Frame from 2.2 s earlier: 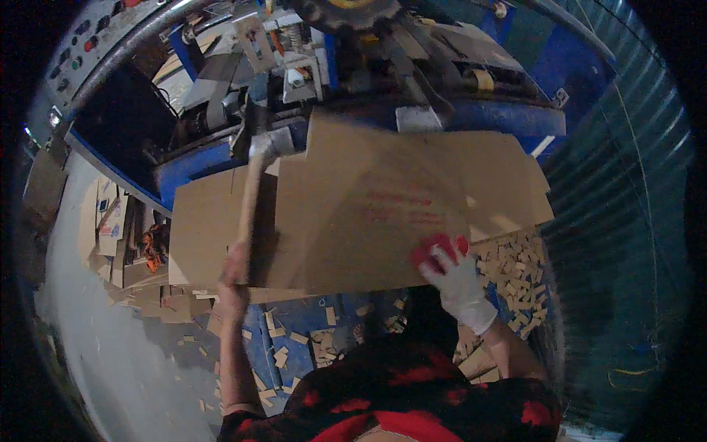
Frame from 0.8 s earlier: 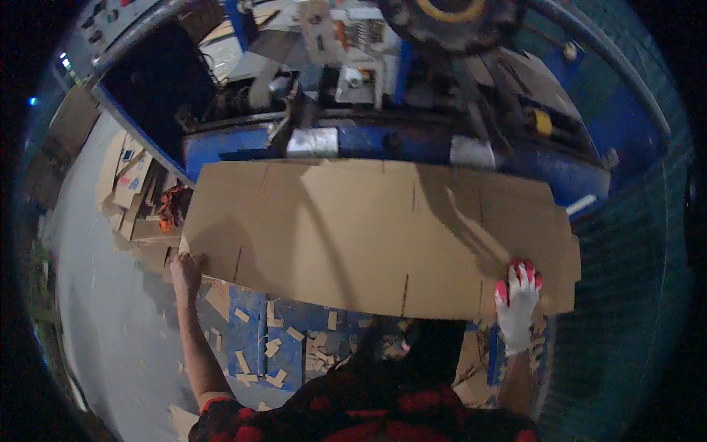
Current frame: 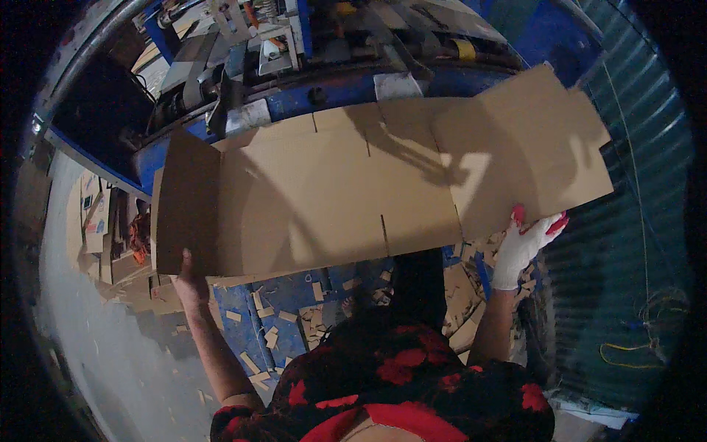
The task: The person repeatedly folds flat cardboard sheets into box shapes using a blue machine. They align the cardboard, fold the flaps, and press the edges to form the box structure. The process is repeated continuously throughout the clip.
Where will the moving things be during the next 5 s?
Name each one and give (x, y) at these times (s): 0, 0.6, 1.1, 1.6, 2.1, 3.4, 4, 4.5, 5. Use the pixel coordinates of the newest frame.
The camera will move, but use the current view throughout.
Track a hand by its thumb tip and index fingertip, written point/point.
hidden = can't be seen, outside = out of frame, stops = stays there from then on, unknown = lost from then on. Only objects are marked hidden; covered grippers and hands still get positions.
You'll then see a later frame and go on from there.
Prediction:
brown cardboard box blank: (359, 188) (350, 199) (318, 140) (311, 75) hidden hidden hidden hidden hidden
brown cardboard box blank: hidden hidden (332, 205) (332, 205) (337, 170) (313, 198) (320, 109) hidden hidden
brown cardboard box blank: hidden hidden hidden hidden hidden hidden (306, 165) (306, 165) (272, 202)
left hand: (187, 252)/(175, 240) (170, 279)/(169, 269) (250, 195)/(243, 163) (249, 101)/(245, 84) (179, 255)/(165, 250) (183, 255)/(182, 247) (255, 148)/(255, 121) (253, 134)/(247, 118) (183, 253)/(157, 256)
right hand: (522, 210)/(562, 213) (512, 220)/(529, 211) (413, 171)/(386, 156) (383, 68)/(371, 59) (462, 181)/(470, 157) (439, 246)/(418, 230) (394, 142)/(377, 129) (400, 81)/(392, 62) (499, 204)/(515, 182)

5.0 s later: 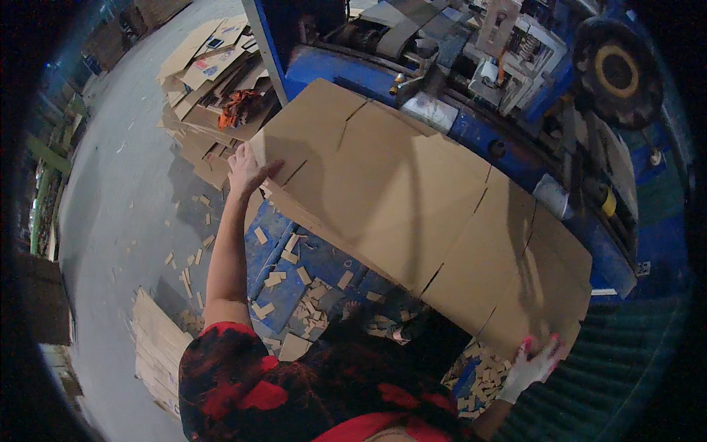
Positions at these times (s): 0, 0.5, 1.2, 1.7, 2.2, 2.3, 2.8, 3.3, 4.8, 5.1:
brown cardboard box blank: (414, 210) (476, 238) (472, 259) (498, 199) (514, 126) (518, 124) hidden hidden hidden hidden
brown cardboard box blank: hidden hidden hidden (440, 216) (440, 216) (440, 216) (432, 223) (441, 234) hidden hidden
brown cardboard box blank: hidden hidden hidden hidden hidden hidden hidden hidden (464, 230) (457, 246)
left hand: (278, 163)/(250, 143) (243, 142)/(235, 122) (291, 207)/(290, 183) (380, 189)/(406, 158) (438, 90)/(439, 73) (452, 94)/(451, 79) (275, 170)/(250, 150) (255, 153)/(237, 144) (398, 123)/(397, 111) (264, 156)/(250, 143)
right hand: (537, 344)/(560, 340) (554, 351)/(567, 350) (516, 349)/(535, 341) (515, 279)/(513, 258) (547, 184)/(545, 162) (551, 181)/(550, 160) (522, 328)/(541, 314) (540, 356)/(557, 356) (551, 220)/(560, 201) (509, 337)/(531, 324)

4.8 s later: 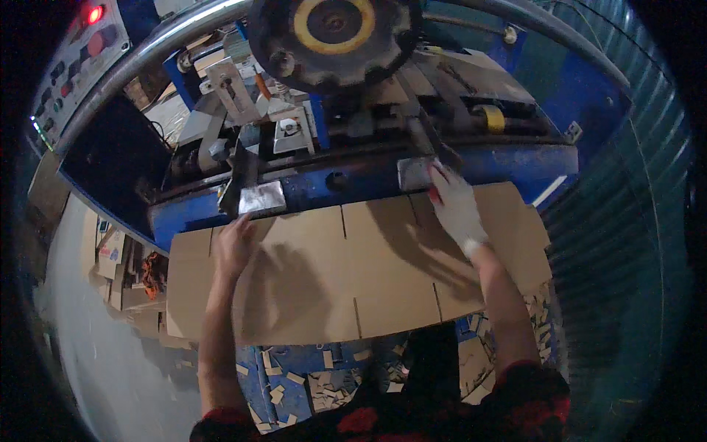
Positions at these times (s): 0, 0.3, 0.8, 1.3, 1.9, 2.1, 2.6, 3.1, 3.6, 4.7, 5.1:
brown cardboard box blank: (359, 269) (366, 283) (367, 300) (341, 293) (343, 171) (342, 143) hidden hidden hidden hidden hidden
brown cardboard box blank: hidden hidden hidden hidden (349, 273) (349, 273) (349, 273) (338, 290) (356, 288) (372, 288) (340, 243)
left hand: (247, 223)/(241, 211) (184, 313)/(169, 307) (152, 321)/(138, 307) (249, 330)/(237, 307) (260, 211)/(257, 184) (260, 165)/(248, 143) (272, 191)/(265, 170) (203, 331)/(181, 329) (186, 327)/(169, 333) (224, 347)/(216, 327) (254, 296)/(249, 269)
right hand: (434, 192)/(430, 168) (478, 316)/(491, 291) (540, 307)/(560, 298) (431, 335)/(410, 322) (402, 197)/(383, 181) (393, 158)/(382, 137) (400, 166)/(404, 141) (522, 298)/(554, 287) (515, 300)/(527, 291) (501, 319)/(535, 295) (443, 284)/(422, 273)

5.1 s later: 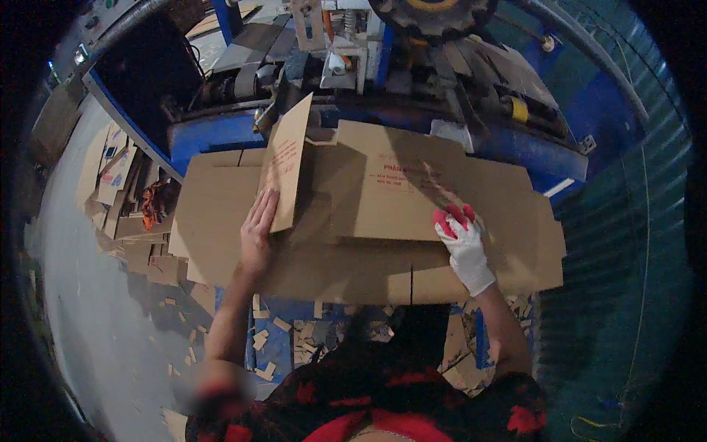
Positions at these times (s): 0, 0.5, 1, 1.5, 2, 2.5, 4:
brown cardboard box blank: (365, 188) (371, 109) hidden hidden hidden hidden hidden
brown cardboard box blank: (367, 260) (367, 260) (358, 235) (383, 241) (375, 207) (370, 105) hidden
brown cardboard box blank: hidden hidden hidden hidden hidden (357, 216) (328, 216)
left hand: (275, 221)/(276, 192) (299, 120)/(301, 92) (206, 243)/(189, 233) (198, 266)/(179, 255) (273, 238)/(277, 214) (298, 119)/(296, 101) (177, 239)/(158, 228)
right hand: (455, 244)/(439, 228) (445, 133)/(434, 122) (510, 229)/(529, 206) (541, 283)/(553, 275) (443, 270)/(431, 252) (427, 137)/(411, 121) (407, 280)/(395, 262)

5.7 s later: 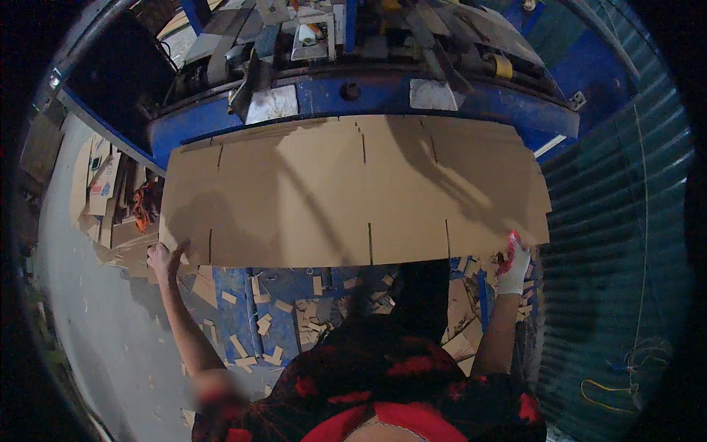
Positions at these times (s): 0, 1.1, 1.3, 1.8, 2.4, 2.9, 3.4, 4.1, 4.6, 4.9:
brown cardboard box blank: (353, 197) (357, 117) (358, 86) hidden hidden hidden hidden hidden hidden hidden
brown cardboard box blank: hidden (352, 197) (352, 197) (352, 197) (353, 210) (335, 204) (353, 125) hidden hidden hidden
brown cardboard box blank: hidden hidden hidden hidden hidden hidden (354, 211) (374, 199) (373, 207) (361, 191)
left hand: (185, 245)/(160, 246) (257, 162)/(252, 133) (259, 118)/(261, 95) (202, 193)/(190, 188) (184, 252)/(155, 246) (230, 250)/(218, 230) (268, 166)/(261, 141) (185, 221)/(165, 217) (182, 253)/(158, 247) (193, 250)/(171, 250)
right hand: (516, 235)/(525, 235) (427, 165)/(410, 147) (419, 120)/(402, 104) (469, 146)/(479, 125) (526, 244)/(544, 241) (410, 269)/(396, 246) (425, 161)/(408, 144) (503, 200)/(539, 183) (540, 243)/(555, 239) (510, 219)/(533, 225)

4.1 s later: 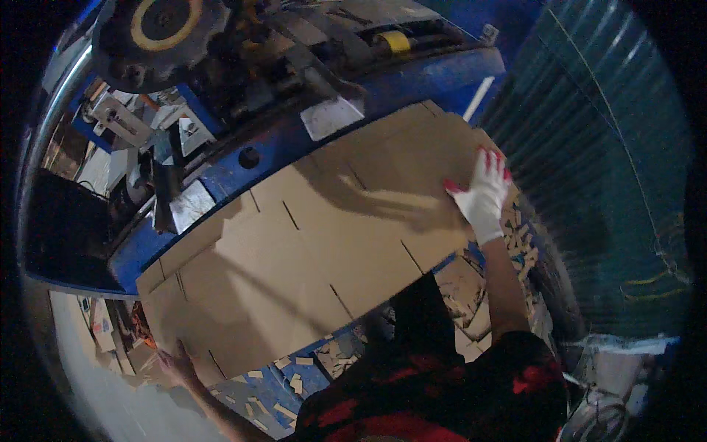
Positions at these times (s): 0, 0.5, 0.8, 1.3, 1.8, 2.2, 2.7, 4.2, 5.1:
brown cardboard box blank: (320, 249) (322, 258) (307, 244) (322, 248) (328, 243) (307, 273) (270, 205) hidden hidden
brown cardboard box blank: hidden hidden hidden hidden hidden hidden (312, 280) (326, 263) (249, 139)
left hand: (178, 336)/(161, 339) (191, 362)/(170, 365) (198, 355)/(182, 363) (171, 373)/(163, 368) (190, 369)/(189, 353) (237, 362)/(221, 350) (221, 287)/(208, 264) (198, 372)/(173, 361) (184, 200)/(176, 181)
right hand: (450, 183)/(480, 148) (508, 206)/(523, 192) (467, 196)/(495, 187) (453, 221)/(475, 205) (485, 220)/(486, 215) (422, 295)/(410, 274) (374, 202)/(348, 200) (449, 252)/(457, 230) (307, 140)/(287, 134)

